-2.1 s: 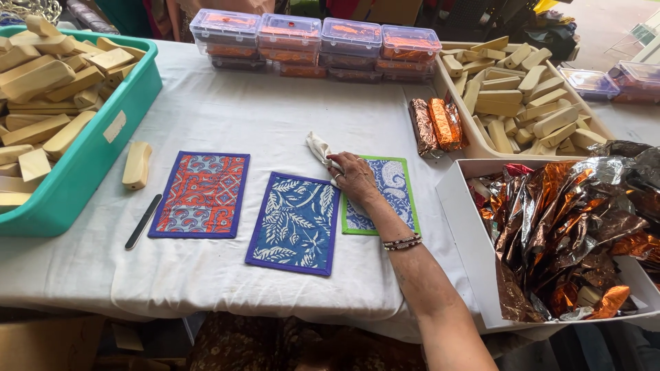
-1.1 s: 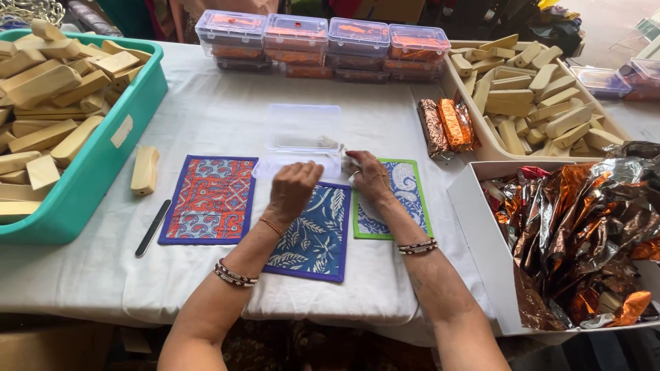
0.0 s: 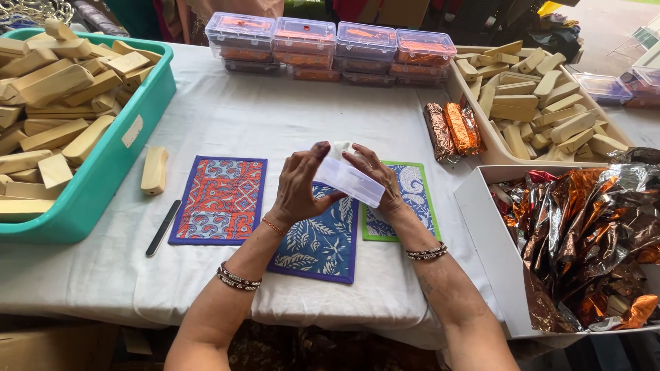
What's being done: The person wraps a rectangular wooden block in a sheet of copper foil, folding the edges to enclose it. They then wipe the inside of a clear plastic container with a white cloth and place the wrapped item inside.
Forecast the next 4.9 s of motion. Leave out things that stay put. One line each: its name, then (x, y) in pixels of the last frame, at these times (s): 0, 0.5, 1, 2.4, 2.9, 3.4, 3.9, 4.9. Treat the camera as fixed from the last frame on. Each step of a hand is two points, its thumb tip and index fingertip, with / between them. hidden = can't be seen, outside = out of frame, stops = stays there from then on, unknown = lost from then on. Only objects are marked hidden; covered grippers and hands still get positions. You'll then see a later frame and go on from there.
clear plastic container: (349, 177) (324, 143) (326, 150) (353, 167) (366, 168) (359, 168) (368, 169) (368, 166)
white cloth: (341, 150) (385, 145) (355, 140) (385, 137) (323, 158) (398, 141) (317, 152) (320, 169)
left hand: (346, 194)/(327, 146) (323, 162)/(290, 142) (314, 159)/(303, 160) (342, 183)/(318, 162) (342, 189)/(330, 163) (346, 191)/(327, 164) (342, 192)/(335, 169) (346, 191)/(338, 176)
right hand: (347, 181)/(347, 155) (388, 153)/(387, 136) (350, 167)/(348, 155) (396, 146)/(397, 140) (323, 185)/(310, 165) (397, 144)/(400, 137) (330, 176)/(322, 154) (343, 170)/(334, 152)

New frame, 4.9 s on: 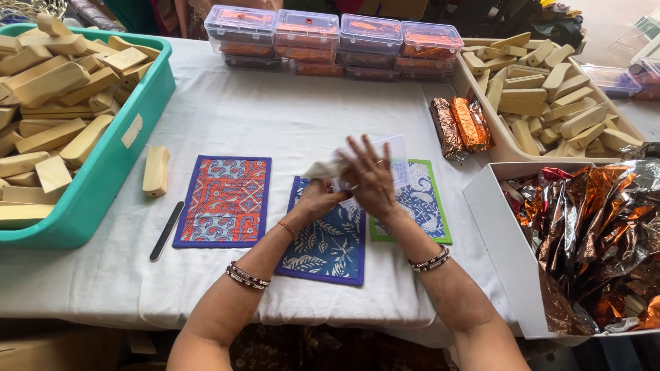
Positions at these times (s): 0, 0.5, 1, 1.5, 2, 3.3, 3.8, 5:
clear plastic container: (373, 165) (344, 165) (356, 177) (353, 169) (326, 143) (341, 151) (350, 170) (379, 175)
white cloth: (325, 169) (373, 133) (376, 140) (367, 131) (360, 183) (384, 165) (397, 115) (339, 152)
left hand: (350, 190)/(342, 175) (332, 170)/(305, 141) (337, 172)/(319, 141) (327, 165)/(309, 143) (306, 152)/(287, 141) (316, 156)/(292, 139) (345, 183)/(328, 158) (349, 192)/(334, 164)
right hand: (348, 170)/(339, 152) (394, 148)/(393, 137) (404, 144)/(397, 128) (401, 143)/(383, 134) (381, 149)/(352, 151) (385, 148)/(380, 141) (378, 151)/(384, 136) (339, 182)/(346, 162)

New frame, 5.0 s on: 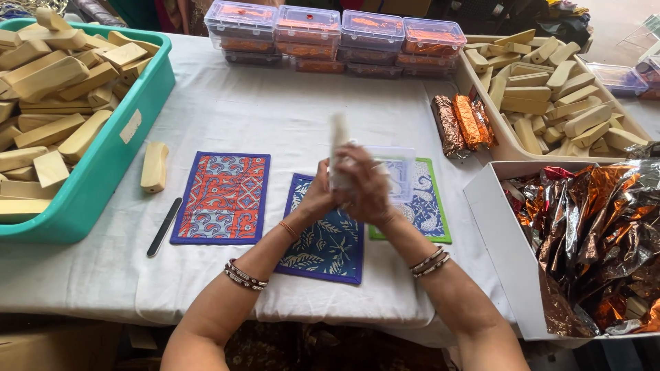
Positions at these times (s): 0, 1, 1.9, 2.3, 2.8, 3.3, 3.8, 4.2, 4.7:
clear plastic container: (379, 173) (361, 160) (353, 163) (369, 182) (338, 149) (371, 174) (338, 145) (355, 159) (380, 178)
white cloth: (339, 149) (379, 166) (384, 166) (401, 163) (370, 174) (389, 168) (364, 158) (389, 181) (319, 173)
left hand: (350, 190)/(335, 162) (343, 179)/(328, 156) (338, 169)/(313, 145) (343, 175)/(325, 145) (319, 156)/(290, 128) (353, 181)/(338, 161) (325, 157)/(301, 137) (341, 172)/(322, 146) (341, 174)/(344, 169)
right hand: (339, 180)/(346, 160) (385, 159)/(379, 154) (399, 141)/(387, 143) (421, 137)/(399, 134) (377, 148)/(373, 138) (408, 136)/(404, 134) (357, 164)/(367, 141) (383, 153)/(381, 140) (335, 172)/(331, 150)

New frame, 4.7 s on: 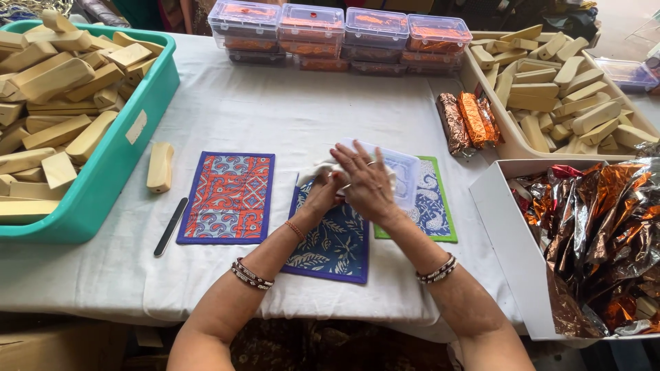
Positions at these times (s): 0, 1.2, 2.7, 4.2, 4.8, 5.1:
clear plastic container: (384, 177) (375, 171) (374, 175) (353, 163) (325, 140) (334, 144)
white cloth: (322, 173) (393, 151) (409, 155) (407, 152) (388, 167) (397, 162)
left hand: (344, 174)/(347, 169) (363, 191)/(349, 169) (354, 183)/(345, 163) (332, 159)/(321, 145) (310, 148)/(293, 147) (318, 155)/(297, 146)
right hand: (338, 173)/(334, 150) (389, 143)/(388, 130) (427, 134)/(405, 130) (388, 145)/(388, 135) (383, 165)/(398, 153) (394, 158)/(395, 152)

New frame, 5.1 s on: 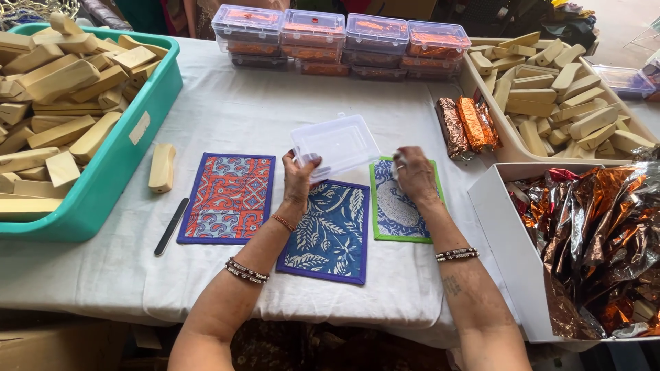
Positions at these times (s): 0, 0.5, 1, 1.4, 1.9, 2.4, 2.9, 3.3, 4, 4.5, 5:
clear plastic container: (334, 147) (373, 169) (368, 171) (372, 168) (367, 175) (338, 158) (365, 184) (343, 157) (337, 145) (362, 167) (376, 179)
white cloth: (397, 166) (332, 169) (406, 148) (335, 168) (407, 173) (390, 184) (394, 155) (387, 181) (376, 168) (409, 142) (334, 184)
left hand: (319, 159)/(298, 149) (353, 189)/(329, 149) (358, 192)/(328, 150) (355, 193)/(331, 152) (353, 191)/(335, 151) (313, 153)/(307, 146) (338, 169)/(334, 158) (316, 155)/(307, 149) (339, 171)/(313, 142) (330, 163)/(320, 143) (351, 182)/(340, 160)
right hand: (393, 162)/(395, 157) (333, 185)/(326, 169) (407, 147)/(406, 135) (337, 186)/(333, 159) (413, 144)/(399, 141) (390, 148)/(375, 139) (407, 148)/(393, 136) (385, 149)/(377, 138) (363, 164)/(361, 157) (397, 141)/(395, 133) (328, 191)/(323, 163)

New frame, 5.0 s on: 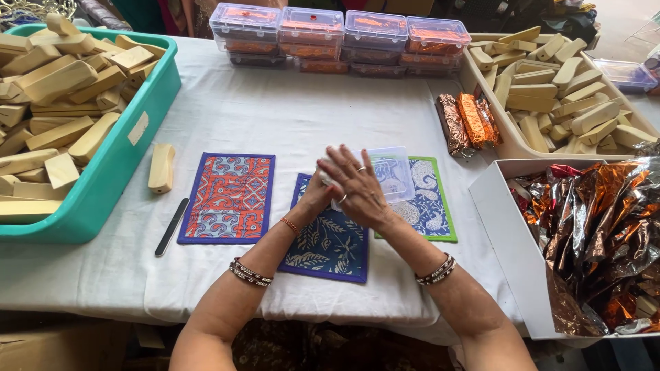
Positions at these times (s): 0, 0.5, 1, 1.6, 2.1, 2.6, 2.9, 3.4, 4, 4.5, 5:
clear plastic container: (375, 176) (368, 175) (339, 152) (364, 175) (358, 161) (360, 156) (321, 129) (362, 160) (367, 170) (362, 171) (349, 160)
white cloth: (332, 181) (403, 147) (387, 171) (391, 152) (394, 172) (385, 166) (357, 185) (408, 148) (329, 175) (401, 159) (389, 171)
left hand: (350, 180)/(339, 158) (352, 177)/(338, 164) (315, 151)/(305, 142) (338, 165)/(330, 145) (327, 160)/(318, 153) (340, 168)/(339, 157) (316, 151)/(308, 140) (332, 163)/(315, 140) (342, 175)/(329, 153) (350, 179)/(332, 148) (325, 156)/(319, 143)
right hand: (326, 189)/(322, 160) (413, 140)/(399, 139) (387, 149)/(382, 133) (406, 143)/(393, 135) (406, 146)/(391, 133) (394, 146)/(375, 139) (369, 156)/(349, 156) (402, 140)/(399, 130) (326, 189)/(325, 160) (405, 144)/(396, 143) (396, 146)/(378, 138)

